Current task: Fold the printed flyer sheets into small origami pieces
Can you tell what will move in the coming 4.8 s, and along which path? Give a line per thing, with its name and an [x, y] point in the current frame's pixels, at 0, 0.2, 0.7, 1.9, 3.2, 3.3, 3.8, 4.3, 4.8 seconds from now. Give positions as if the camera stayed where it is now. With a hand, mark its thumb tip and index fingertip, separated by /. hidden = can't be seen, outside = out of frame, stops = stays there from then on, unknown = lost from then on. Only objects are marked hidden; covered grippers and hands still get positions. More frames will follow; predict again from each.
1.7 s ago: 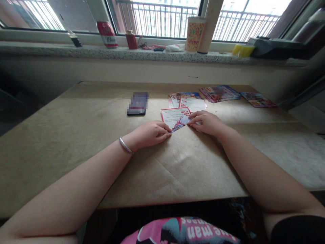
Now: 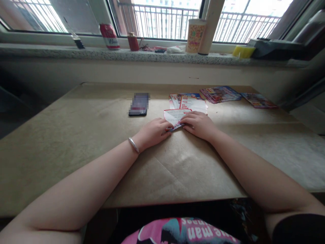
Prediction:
red-bordered folded flyer sheet: [176, 118] [176, 118] [175, 119] [184, 119] [179, 120] [180, 119] [180, 119] [178, 117] [176, 122]
left hand: [170, 133]/[173, 130] [168, 130]/[171, 130] [171, 130]/[170, 131] [165, 127]/[164, 128] [170, 127]/[165, 129] [169, 126]/[164, 129] [167, 125]/[162, 127] [166, 125]/[160, 128] [172, 138]/[172, 137]
right hand: [184, 127]/[180, 124] [181, 126]/[180, 126] [176, 128]/[176, 131] [193, 122]/[192, 124] [191, 126]/[189, 126] [194, 124]/[192, 124] [200, 120]/[198, 119] [199, 116]/[197, 112] [190, 121]/[188, 115]

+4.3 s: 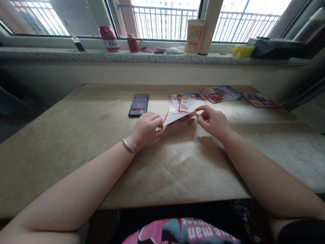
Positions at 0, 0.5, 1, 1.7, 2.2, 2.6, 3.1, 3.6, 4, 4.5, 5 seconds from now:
red-bordered folded flyer sheet: [178, 118] [176, 122] [179, 126] [182, 132] [177, 129] [176, 128] [175, 128] [173, 127] [171, 126] [173, 125] [173, 124]
left hand: [165, 126]/[159, 129] [172, 139]/[172, 138] [170, 134]/[177, 126] [171, 145]/[176, 133] [172, 145]/[176, 140] [172, 137]/[174, 140] [170, 131]/[168, 132] [167, 128]/[164, 130] [166, 127]/[164, 128] [170, 131]/[173, 130] [171, 131]/[172, 129]
right hand: [198, 116]/[196, 112] [190, 121]/[187, 115] [192, 120]/[193, 125] [188, 125]/[187, 114] [185, 130]/[179, 123] [184, 132]/[181, 126] [184, 132]/[177, 127] [182, 133]/[178, 132] [180, 134]/[175, 134] [181, 130]/[176, 129] [183, 130]/[179, 129]

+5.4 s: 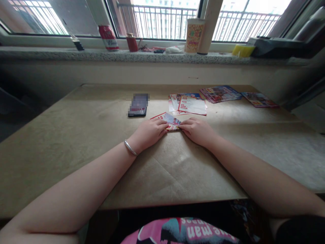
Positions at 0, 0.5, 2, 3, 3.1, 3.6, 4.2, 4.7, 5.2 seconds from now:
left hand: [168, 131]/[169, 128] [166, 131]/[168, 125] [168, 131]/[171, 124] [167, 129]/[169, 127] [167, 129]/[169, 127] [166, 129]/[168, 127] [171, 135]/[176, 126] [171, 135]/[175, 127] [174, 137]/[177, 126]
right hand: [182, 129]/[177, 129] [184, 128]/[180, 127] [189, 128]/[185, 128] [185, 126]/[178, 126] [184, 127]/[178, 127] [185, 126]/[178, 127] [183, 128]/[175, 128] [187, 126]/[182, 127] [187, 126]/[180, 125]

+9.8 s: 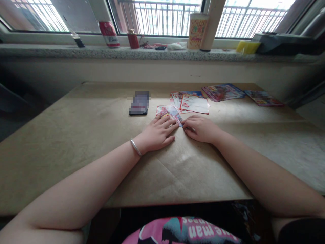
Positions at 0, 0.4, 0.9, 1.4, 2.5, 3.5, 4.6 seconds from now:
red-bordered folded flyer sheet: [171, 115] [171, 115] [171, 115] [172, 116] [170, 116] [174, 119] [176, 125]
left hand: [175, 138]/[180, 125] [176, 138]/[179, 125] [176, 136]/[179, 125] [166, 130]/[170, 122] [159, 128]/[157, 124] [171, 129]/[172, 127] [175, 129]/[174, 129]

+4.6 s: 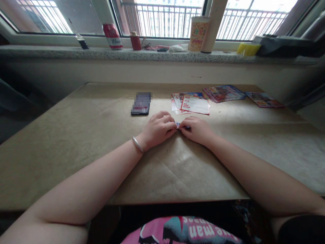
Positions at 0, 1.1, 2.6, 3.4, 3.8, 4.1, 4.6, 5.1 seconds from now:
red-bordered folded flyer sheet: [177, 125] [179, 126] [179, 124] [179, 123] [181, 120] [182, 118] [178, 124] [178, 125]
left hand: [176, 129]/[175, 130] [174, 128]/[171, 130] [173, 126]/[172, 127] [176, 127]/[173, 130] [174, 127]/[172, 128] [167, 123]/[166, 125] [170, 129]/[174, 118] [170, 131]/[173, 117]
right hand: [181, 129]/[180, 130] [187, 129]/[186, 129] [184, 127]/[184, 127] [185, 127]/[184, 130] [191, 125]/[191, 127] [197, 122]/[197, 124] [190, 126]/[189, 127] [192, 124]/[192, 124]

